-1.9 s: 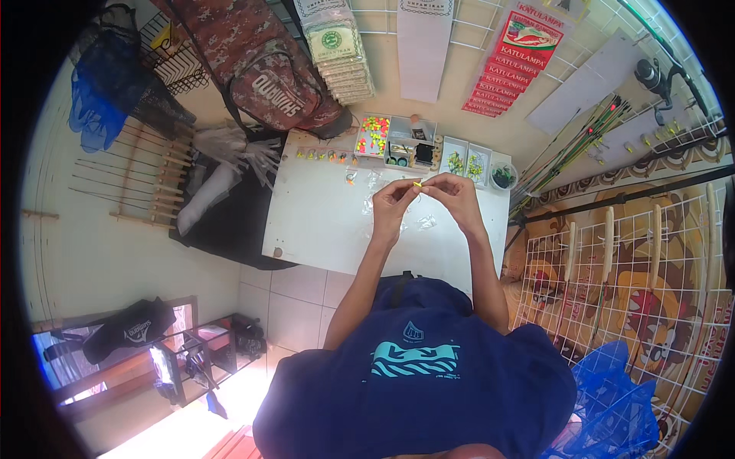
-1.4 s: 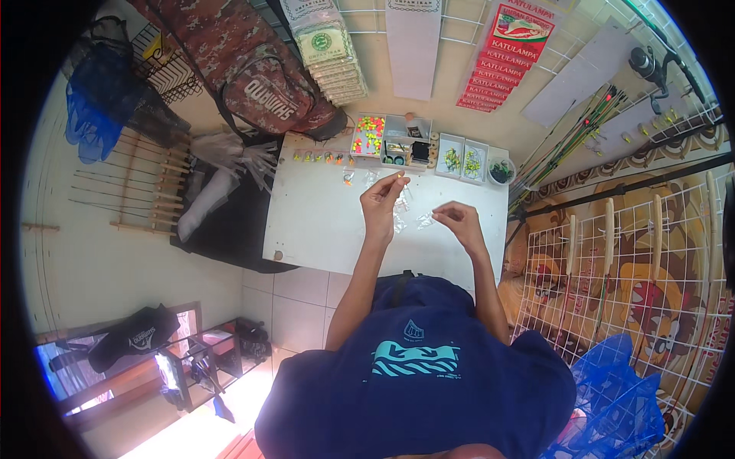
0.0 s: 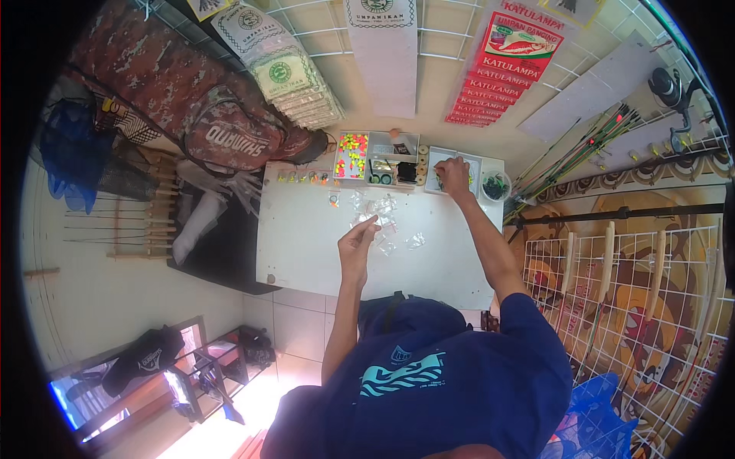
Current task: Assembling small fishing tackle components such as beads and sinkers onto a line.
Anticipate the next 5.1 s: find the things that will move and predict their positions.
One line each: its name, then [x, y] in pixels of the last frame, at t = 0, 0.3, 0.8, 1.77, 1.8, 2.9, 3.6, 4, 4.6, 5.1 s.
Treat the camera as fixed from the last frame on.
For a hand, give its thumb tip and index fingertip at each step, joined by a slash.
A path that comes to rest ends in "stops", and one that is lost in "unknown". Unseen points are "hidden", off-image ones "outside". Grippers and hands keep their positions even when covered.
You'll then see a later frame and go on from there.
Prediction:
wire loop threaded with beads and yellow tackle pieces: [378, 220] [383, 223] [393, 210] [396, 216] [398, 216] [399, 218] [389, 218] [393, 220] [395, 215] [399, 226]
small yellow-green tackle connector: hidden [443, 161] [398, 209] [401, 219] [402, 218] [403, 220] [395, 224] [395, 226] [397, 231] [398, 235]
left hand: [372, 227]/[376, 221] [378, 225]/[381, 221] [389, 216]/[393, 210] [388, 218]/[394, 211] [391, 219]/[397, 212] [394, 219]/[399, 214] [375, 215]/[380, 209] [373, 219]/[370, 201] [396, 220]/[393, 197] [398, 226]/[391, 196]
right hand: [438, 171]/[437, 170] [441, 163]/[442, 159] [407, 215]/[407, 208] [416, 225]/[415, 221] [413, 223]/[410, 220] [405, 228]/[405, 217] [401, 232]/[400, 224] [404, 218]/[408, 212] [402, 213]/[405, 206] [409, 201]/[409, 194]

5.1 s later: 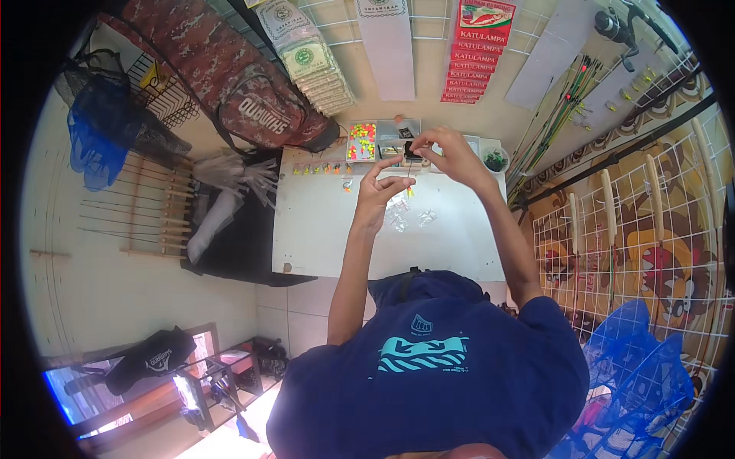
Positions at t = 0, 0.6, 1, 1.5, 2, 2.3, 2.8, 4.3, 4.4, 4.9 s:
wire loop threaded with beads and yellow tackle pieces: [410, 184] [417, 198] [416, 203] [416, 203] [419, 202] [421, 207] [423, 207] [430, 201] [428, 202] [429, 214]
small yellow-green tackle connector: [410, 192] [414, 204] [416, 211] [417, 210] hidden hidden hidden [433, 209] [431, 209] [433, 218]
left hand: [409, 183]/[401, 161] [419, 198]/[405, 169] [420, 205]/[409, 176] [410, 198]/[409, 183] [417, 201]/[419, 199] [415, 203]/[414, 201] [416, 208]/[419, 190] [422, 198]/[422, 197] stops
right hand: [417, 158]/[417, 152] [423, 193]/[418, 195] [419, 197]/[418, 196] [420, 198]/[429, 194] [422, 202]/[429, 199] [422, 208]/[421, 208] [427, 207]/[426, 206] [431, 200]/[430, 197] [431, 200]/[429, 195] [428, 207]/[424, 202]

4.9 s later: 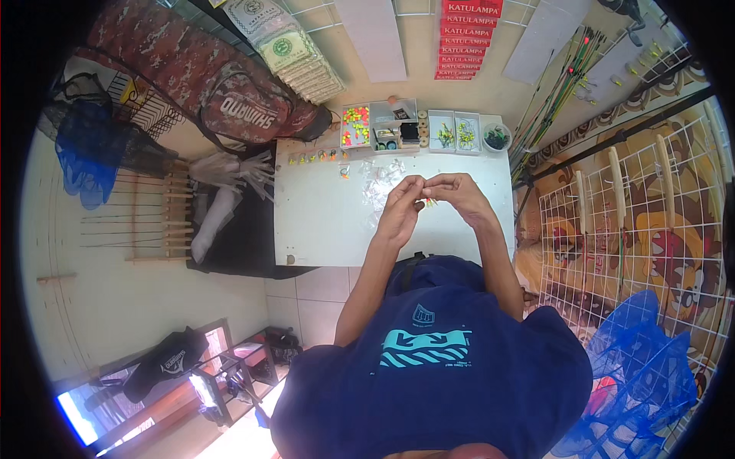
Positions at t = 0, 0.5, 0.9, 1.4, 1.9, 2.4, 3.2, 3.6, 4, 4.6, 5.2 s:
wire loop threaded with beads and yellow tackle pieces: [428, 200] [427, 198] [424, 191] [468, 199] [479, 197] [481, 198] [473, 186] [469, 191] [483, 183] [478, 183] [473, 184]
small yellow-green tackle connector: [433, 203] [429, 203] [447, 203] [466, 203] [475, 197] [477, 202] [468, 188] [466, 188] [480, 183] [475, 185] [470, 185]
small clear plastic bag: [426, 202] [426, 202] [426, 202] [426, 202] [431, 198] [431, 199] [457, 185] stops
left hand: [419, 183]/[421, 183] [421, 187]/[423, 186] [422, 187]/[420, 189] [434, 204]/[423, 190] [436, 209]/[427, 191] [435, 206]/[427, 192] [461, 201]/[453, 172] stops
right hand: [427, 192]/[423, 186] [426, 194]/[424, 191] [426, 193]/[428, 190] [470, 198]/[472, 197] [483, 197]/[485, 196] [486, 202]/[491, 197] [478, 195]/[482, 189] [478, 199]/[481, 193] [488, 191]/[492, 183] [484, 188]/[486, 182] [479, 189]/[481, 183]

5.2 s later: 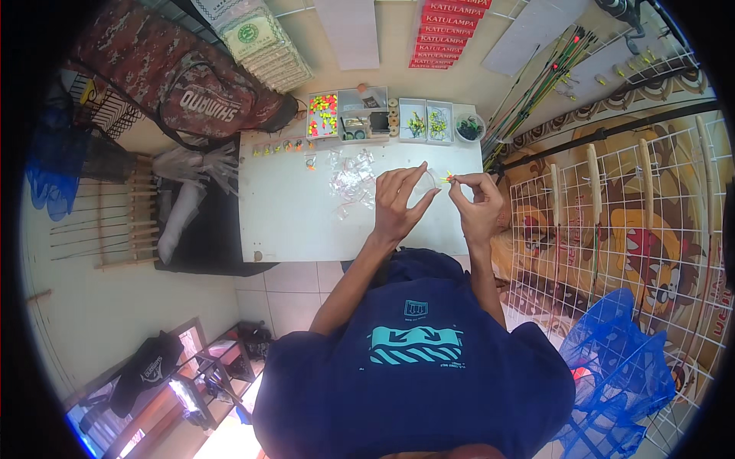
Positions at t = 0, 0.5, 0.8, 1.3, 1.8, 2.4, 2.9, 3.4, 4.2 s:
wire loop threaded with beads and yellow tackle pieces: [448, 179] [439, 184] [441, 186] [437, 185] [435, 185] [433, 185] [432, 187] [428, 190] [417, 199]
small yellow-green tackle connector: [444, 180] [437, 182] [439, 183] [434, 185] hidden hidden hidden hidden [416, 203]
small clear plastic bag: [433, 183] [433, 182] [433, 182] [434, 184] [435, 185] [435, 185] [434, 185] [431, 186] [420, 193]
right hand: [454, 184]/[456, 178] [449, 191]/[451, 186] [450, 193]/[451, 185] [445, 186]/[447, 180] [447, 187]/[444, 182] [456, 188]/[444, 177] [456, 193]/[439, 179] [458, 191]/[441, 178] [438, 186]/[433, 183]

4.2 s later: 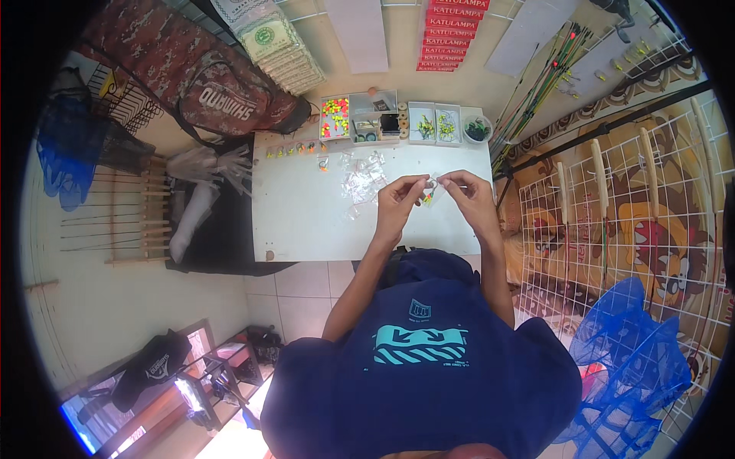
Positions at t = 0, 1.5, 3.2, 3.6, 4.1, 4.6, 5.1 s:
wire loop threaded with beads and yellow tackle pieces: [427, 195] [397, 210] [317, 198] [306, 192] [307, 179] [310, 171] [312, 167]
small yellow-green tackle connector: [426, 199] [394, 214] [318, 200] [312, 191] [307, 182] [310, 174] [312, 169]
small clear plastic bag: [430, 189] [399, 205] [314, 194] [307, 186] [307, 175] [310, 167] [311, 165]
left hand: [424, 185]/[428, 177] [400, 191]/[398, 181] [319, 191]/[322, 191] [313, 192]/[309, 187] [317, 204]/[318, 188] [320, 198]/[319, 179] [323, 196]/[320, 177]
right hand: [447, 182]/[442, 180] [413, 200]/[416, 192] [331, 203]/[334, 198] [319, 194]/[324, 190] [336, 195]/[334, 195] stops

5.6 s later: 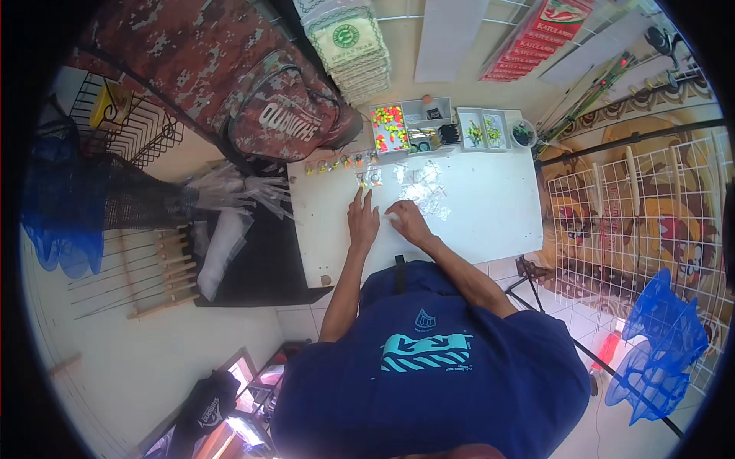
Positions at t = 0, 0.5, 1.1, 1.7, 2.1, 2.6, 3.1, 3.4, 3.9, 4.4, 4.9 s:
small clear plastic bag: [393, 217] [402, 222] [438, 232] [463, 235] [460, 222] [457, 228] [449, 230] [450, 234] [452, 231] [450, 224] [451, 222]
left hand: [374, 211]/[367, 193] [398, 226]/[396, 213] [437, 236]/[435, 229] [466, 235]/[460, 232] [458, 232]/[457, 231] [452, 228]/[449, 230] [450, 230]/[445, 232] [453, 234]/[445, 236] [457, 233]/[448, 235] [460, 236]/[458, 215] [462, 232]/[454, 214]
right hand: [390, 225]/[386, 214] [409, 226]/[409, 220] [436, 242]/[437, 228] [466, 235]/[463, 234] [470, 219]/[465, 220] [453, 234]/[458, 224] [453, 237]/[452, 230] [455, 234]/[455, 233] [456, 229]/[460, 226] [457, 223]/[461, 219] [463, 221]/[462, 217]

